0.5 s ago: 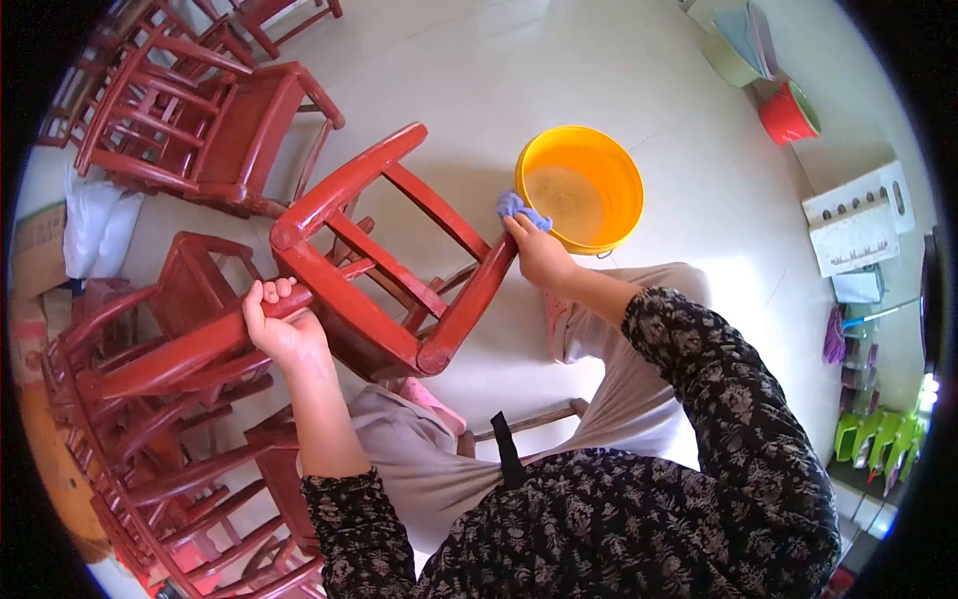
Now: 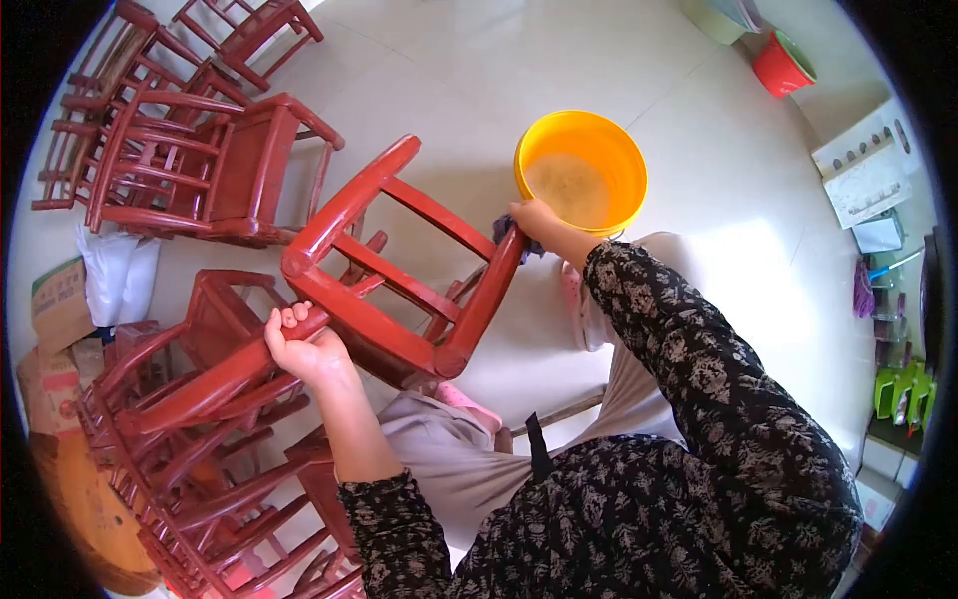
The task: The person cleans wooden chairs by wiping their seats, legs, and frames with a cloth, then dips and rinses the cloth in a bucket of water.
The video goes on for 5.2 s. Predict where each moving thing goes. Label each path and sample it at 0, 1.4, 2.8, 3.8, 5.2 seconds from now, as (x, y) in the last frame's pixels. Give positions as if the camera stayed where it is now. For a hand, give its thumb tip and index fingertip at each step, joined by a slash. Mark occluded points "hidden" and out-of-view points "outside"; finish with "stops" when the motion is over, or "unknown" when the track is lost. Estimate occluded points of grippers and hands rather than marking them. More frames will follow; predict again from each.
red wooden chair: (362, 299) (356, 327) (344, 265) (389, 191) (334, 83)
blue cleaning cloth: (513, 235) (468, 358) (468, 278) (603, 209) (579, 211)
left hand: (272, 310)/(283, 327) (269, 303)/(281, 317) (297, 187)/(284, 187) (397, 91)/(381, 94) (379, 142)/(374, 154)
right hand: (513, 206)/(512, 224) (476, 329)/(454, 340) (422, 301)/(441, 290) (601, 213)/(610, 201) (486, 346)/(482, 322)

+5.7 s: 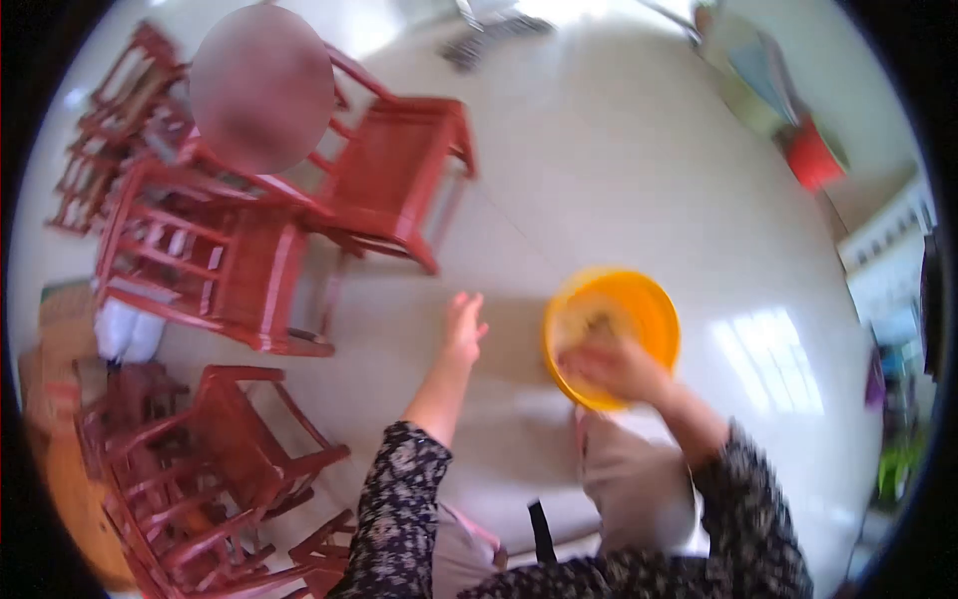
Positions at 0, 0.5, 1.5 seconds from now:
blue cleaning cloth: (602, 328) (595, 350) (601, 344)
left hand: (479, 295)/(465, 294) (588, 328)/(590, 327) (572, 327)/(592, 319)
right hand: (574, 372)/(561, 358) (594, 342)/(600, 322) (590, 332)/(592, 334)

